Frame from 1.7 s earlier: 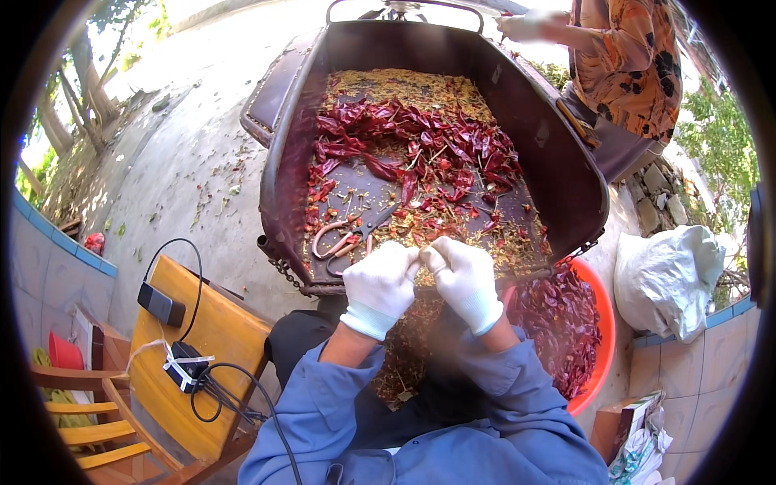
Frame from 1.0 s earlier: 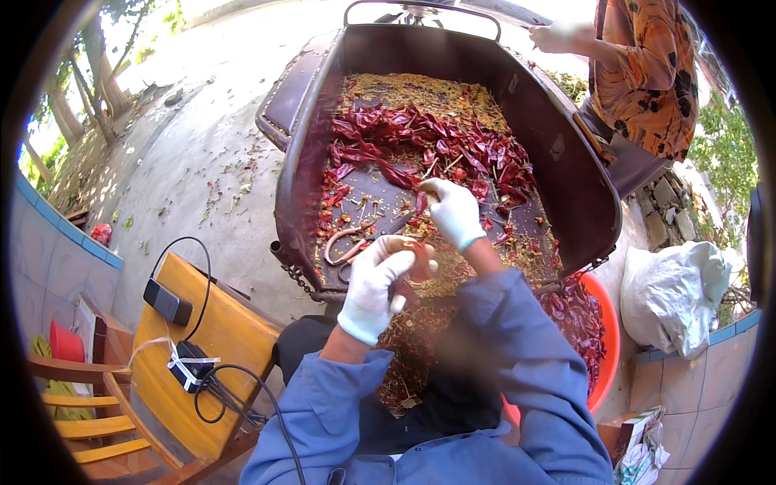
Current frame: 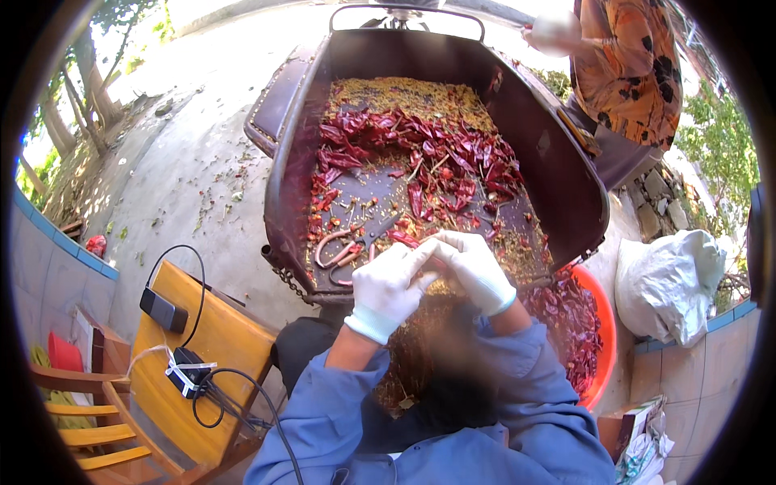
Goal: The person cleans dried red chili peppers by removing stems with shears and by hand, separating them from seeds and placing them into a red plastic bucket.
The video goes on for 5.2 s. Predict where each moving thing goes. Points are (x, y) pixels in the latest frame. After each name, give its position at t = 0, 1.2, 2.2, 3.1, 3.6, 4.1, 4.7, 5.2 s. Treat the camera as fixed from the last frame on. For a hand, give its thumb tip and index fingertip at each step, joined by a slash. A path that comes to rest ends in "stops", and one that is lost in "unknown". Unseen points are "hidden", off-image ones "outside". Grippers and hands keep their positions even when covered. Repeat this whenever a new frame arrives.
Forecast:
bunch of dried red chili peppers: hidden hidden (393, 276) (390, 297) (394, 299) (393, 297) (390, 262) (397, 271)
dried red chili pepper: (416, 199) (416, 199) (419, 196) (428, 215) (429, 216) (425, 214) (411, 246) (413, 262)
left hand: (429, 274)/(432, 241) (434, 283)/(427, 272) (394, 251)/(397, 238) (398, 247)/(396, 248) (401, 246)/(401, 245) (402, 246)/(401, 244) (418, 256)/(408, 233) (419, 269)/(412, 253)
right hand: (435, 242)/(425, 248) (448, 254)/(446, 266) (428, 200)/(431, 195) (440, 221)/(444, 216) (436, 213)/(443, 213) (426, 219)/(440, 214) (420, 256)/(417, 247) (428, 273)/(430, 252)

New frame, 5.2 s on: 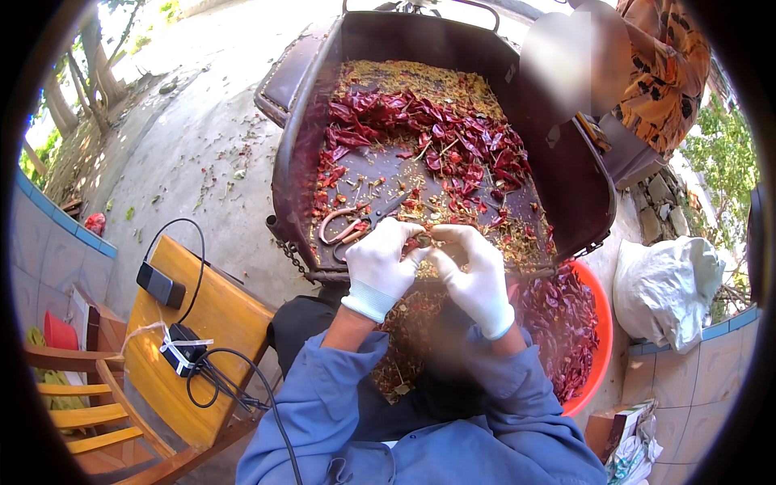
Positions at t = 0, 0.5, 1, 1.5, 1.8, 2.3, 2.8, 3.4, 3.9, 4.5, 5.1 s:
bunch of dried red chili peppers: (403, 249) (410, 258) (401, 266) (401, 263) (401, 266) (405, 265) (405, 245) (423, 268) (400, 252) (402, 250) (397, 242)
short dried red chili pepper: hidden hidden hidden (464, 183) (464, 186) (461, 182) (423, 230) (440, 265) hidden hidden hidden
small chili piece with stem: hidden hidden hidden hidden hidden hidden hidden hidden (435, 193) (437, 214) (428, 223)
left hand: (426, 248)/(419, 231) (422, 263)/(418, 249) (407, 236)/(407, 230) (416, 231)/(415, 226) (420, 233)/(418, 230) (425, 229)/(418, 211) (423, 240)/(416, 226) (439, 270)/(434, 260) (409, 238)/(409, 219) (425, 228)/(422, 218) (422, 236)/(418, 220)
right hand: (435, 252)/(438, 231) (433, 250)/(432, 247) (480, 193)/(479, 182) (476, 196)/(472, 193) (470, 197)/(482, 190) (461, 196)/(459, 187) (432, 244)/(441, 229) (491, 215)/(479, 219) (435, 193)/(447, 186) (443, 221)/(446, 211) (435, 238)/(437, 222)

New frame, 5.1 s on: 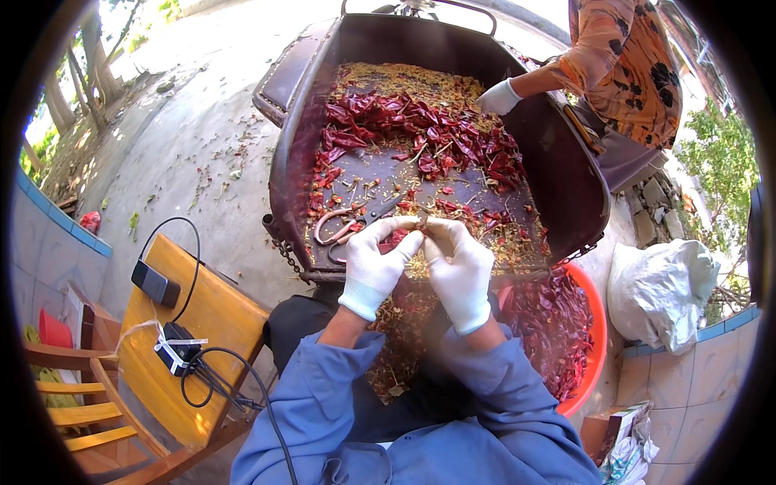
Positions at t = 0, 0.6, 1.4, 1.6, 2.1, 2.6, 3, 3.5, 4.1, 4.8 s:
bunch of dried red chili peppers: (393, 242) (406, 252) (406, 259) (404, 263) (396, 256) (419, 250) (417, 256) (406, 254) (410, 270) hidden
small chili piece with stem: (423, 223) (418, 239) (435, 228) hidden hidden hidden hidden hidden hidden hidden
small red chili piece: hidden hidden hidden hidden (435, 179) (435, 195) (435, 212) (434, 242) hidden hidden
left hand: (418, 236)/(413, 220) (419, 255)/(414, 241) (426, 256)/(425, 249) (422, 248)/(423, 242) (417, 240)/(414, 231) (446, 261)/(434, 219) (434, 260)/(423, 243) (432, 255)/(425, 246) (411, 241)/(409, 232) (529, 311)/(528, 295)
right hand: (430, 239)/(433, 222) (429, 251)/(428, 233) (449, 217)/(440, 214) (445, 188)/(434, 175) (437, 175)/(435, 173) (457, 219)/(440, 238) (441, 251)/(435, 241) (454, 227)/(439, 223) (497, 279)/(487, 276) (525, 369)/(511, 362)

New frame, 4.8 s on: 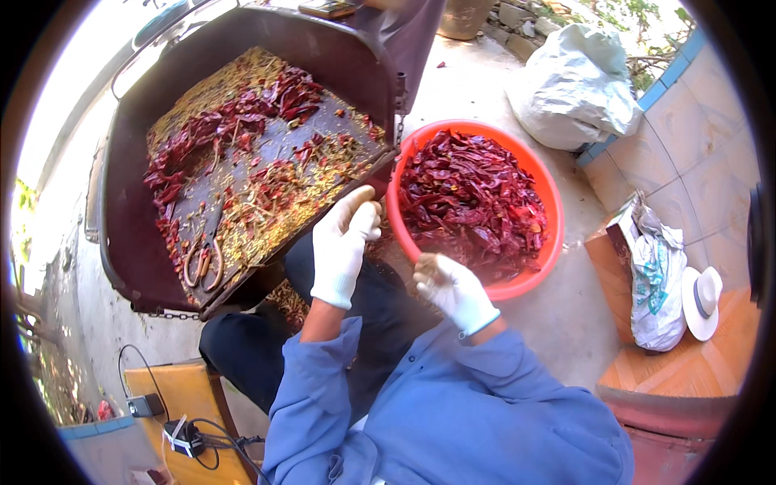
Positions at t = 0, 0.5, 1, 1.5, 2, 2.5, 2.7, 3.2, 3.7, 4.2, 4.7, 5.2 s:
small red chili scrap: hidden hidden hidden (362, 287) (340, 298) (321, 260) hidden hidden hidden hidden hidden hidden
wide dried red chili pepper: hidden hidden hidden hidden hidden hidden hidden hidden hidden (238, 127) (213, 204) (238, 199)
left hand: (372, 207)/(370, 191) (395, 272)/(380, 247) (365, 268)/(362, 255) (363, 297)/(367, 290) (337, 309)/(350, 303) (317, 266)/(331, 273) (416, 263)/(405, 225) (272, 218)/(271, 203) (253, 221)/(252, 208) (244, 212)/(245, 200) (206, 213)/(211, 200) (186, 227)/(197, 222)
right hand: (441, 255)/(422, 258) (422, 223)/(375, 225) (379, 269)/(366, 246) (369, 290)/(362, 277) (350, 283)/(342, 298) (397, 258)/(390, 262) (402, 279)/(397, 278) (354, 199)/(348, 188) (275, 116)/(276, 98) (251, 145)/(242, 141) (233, 220)/(230, 226) (264, 205)/(255, 212)

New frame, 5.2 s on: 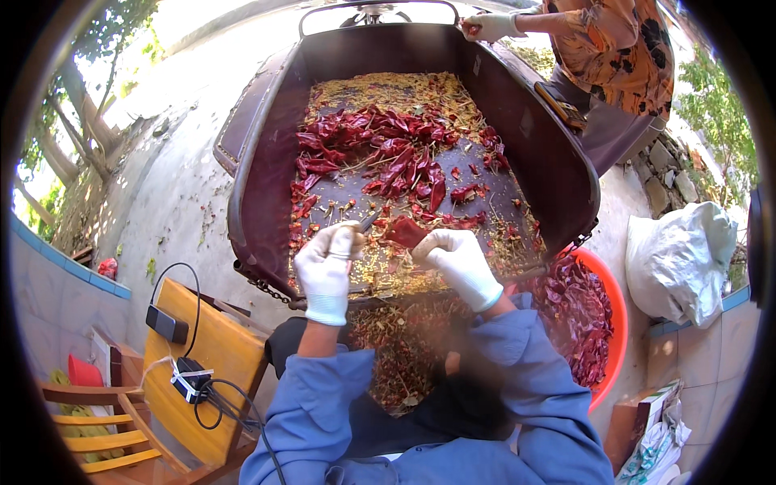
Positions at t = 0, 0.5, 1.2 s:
wide dried red chili pepper: (407, 233) (384, 233) (364, 222)
dark red dried chili pepper: (463, 194) (463, 194) (453, 181)
left hand: (346, 227)/(355, 226) (388, 227)/(399, 219) (379, 221)/(381, 205)
right hand: (429, 255)/(417, 256) (416, 261)/(403, 263) (451, 197)/(459, 202)

